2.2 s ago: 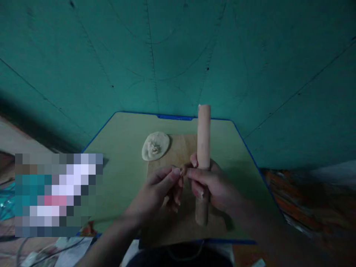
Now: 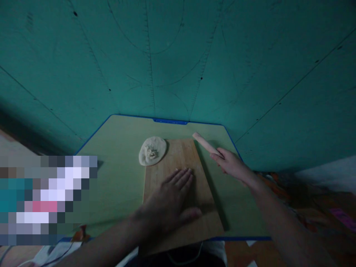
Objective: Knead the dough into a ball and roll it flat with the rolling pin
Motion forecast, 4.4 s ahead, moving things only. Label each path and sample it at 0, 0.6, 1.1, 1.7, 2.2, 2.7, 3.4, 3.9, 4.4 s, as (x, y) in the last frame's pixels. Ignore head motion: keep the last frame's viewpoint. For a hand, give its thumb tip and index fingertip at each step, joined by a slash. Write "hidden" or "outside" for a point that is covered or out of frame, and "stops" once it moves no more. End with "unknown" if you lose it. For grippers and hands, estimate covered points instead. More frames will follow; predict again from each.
wooden rolling pin: (218, 154) (220, 157) (220, 157) (222, 159) (222, 159) (217, 157) (181, 163) (185, 170) (186, 176)
piece of pale dough: (152, 151) (158, 150) (153, 156) (155, 158) (168, 170) (167, 170) (181, 176) stops
left hand: (201, 210)/(191, 173) (161, 154)/(159, 142) (151, 144)/(148, 145) (157, 146)/(153, 145) (163, 195)/(158, 165) (162, 189)/(161, 165) (171, 169)/(172, 146) (177, 180)/(171, 156) (177, 197)/(170, 164)
right hand: (210, 154)/(215, 160) (214, 156)/(214, 158) (213, 154)/(209, 146) (196, 162)/(191, 155) (175, 187)/(169, 166) (203, 153)/(200, 142) (194, 168)/(188, 163) (190, 166)/(189, 153) (193, 178)/(190, 158)

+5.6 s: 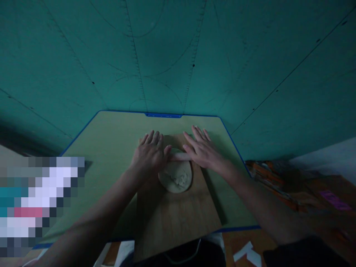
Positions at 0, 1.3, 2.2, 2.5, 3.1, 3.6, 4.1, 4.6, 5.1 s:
wooden rolling pin: (176, 156) (181, 198) (178, 184) (177, 185) (177, 194) (172, 160) (155, 144) (158, 151) (155, 151)
left hand: (170, 145)/(162, 135) (168, 218)/(161, 184) (177, 195)/(162, 163) (179, 210)/(164, 172) (178, 231)/(168, 191) (171, 160)/(165, 145) (153, 155)/(155, 147) (157, 159)/(159, 155) (155, 158)/(155, 157)
right hand: (182, 146)/(184, 133) (197, 227)/(192, 193) (188, 194)/(186, 166) (190, 206)/(187, 171) (192, 224)/(187, 187) (175, 149)/(176, 133) (183, 192)/(173, 178) (178, 195)/(169, 183) (163, 219)/(163, 184)

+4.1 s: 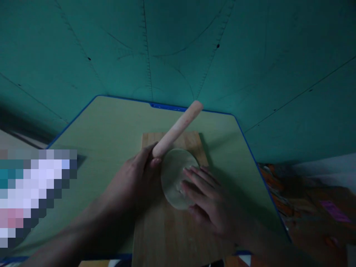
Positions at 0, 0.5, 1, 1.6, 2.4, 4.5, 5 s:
wooden rolling pin: (163, 146) (166, 154) (162, 152) (127, 144) (120, 166) (131, 173) (131, 173)
left hand: (158, 158)/(161, 146) (163, 162)/(165, 156) (160, 160)/(160, 158) (131, 148)/(132, 150) (118, 173)/(119, 175) unknown
right hand: (191, 205)/(180, 186) (185, 208)/(174, 191) (166, 236)/(168, 192) (159, 203)/(162, 170) (176, 190)/(177, 162) (199, 168)/(199, 148) (186, 205)/(184, 169)

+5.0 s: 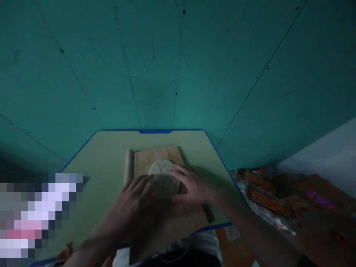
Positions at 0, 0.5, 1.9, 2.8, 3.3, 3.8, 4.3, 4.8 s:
wooden rolling pin: (128, 178) (128, 178) (128, 178) (128, 178) (128, 178) (129, 183) (132, 172) (158, 174)
piece of pale dough: (164, 179) (163, 176) (167, 188) (167, 181) (162, 177) (162, 178) (169, 182) (169, 182)
left hand: (157, 197)/(160, 185) (160, 196)/(168, 191) (159, 187)/(164, 179) (162, 196)/(170, 187) (167, 210)/(163, 179) (129, 184)/(127, 189) (133, 169)/(135, 174) (154, 179)/(157, 175)
right hand: (172, 200)/(167, 172) (167, 187)/(167, 180) (174, 183)/(169, 169) (170, 193)/(164, 183) (163, 208)/(160, 177) (157, 182)/(154, 168) (181, 169)/(177, 159) (179, 153)/(173, 151)

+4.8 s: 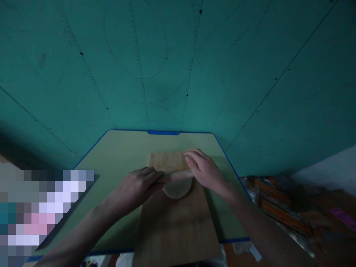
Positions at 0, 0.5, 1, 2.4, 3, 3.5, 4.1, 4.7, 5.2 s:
wooden rolling pin: (166, 178) (172, 178) (174, 189) (170, 173) (171, 197) (168, 172) (165, 197) (130, 179) (135, 173)
left hand: (162, 183)/(164, 179) (167, 175)/(159, 163) (170, 212)/(162, 180) (166, 160)/(161, 153) (162, 212)/(159, 184) unknown
right hand: (188, 157)/(181, 154) (188, 168)/(185, 160) (191, 194)/(190, 171) (179, 163)/(180, 156) (185, 209)/(185, 183) (175, 160)/(178, 149) (183, 209)/(178, 185) (185, 191)/(185, 185) (183, 182)/(184, 172)

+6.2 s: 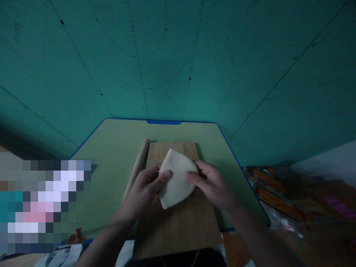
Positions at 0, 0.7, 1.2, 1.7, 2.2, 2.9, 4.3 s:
piece of pale dough: (177, 178) (183, 186) (185, 192) (181, 193) (178, 186) (186, 183) (185, 189)
left hand: (173, 171)/(172, 176) (183, 198)/(179, 179) (181, 193)/(183, 193) (178, 190)/(179, 191) (176, 181)/(177, 182) (178, 186)/(189, 182) (187, 199)/(186, 181)
right hand: (184, 174)/(186, 177) (184, 187)/(182, 175) (189, 183)/(192, 183) (192, 177)/(186, 179) (182, 182)/(179, 174) (186, 179)/(178, 178) (194, 176)/(188, 178)

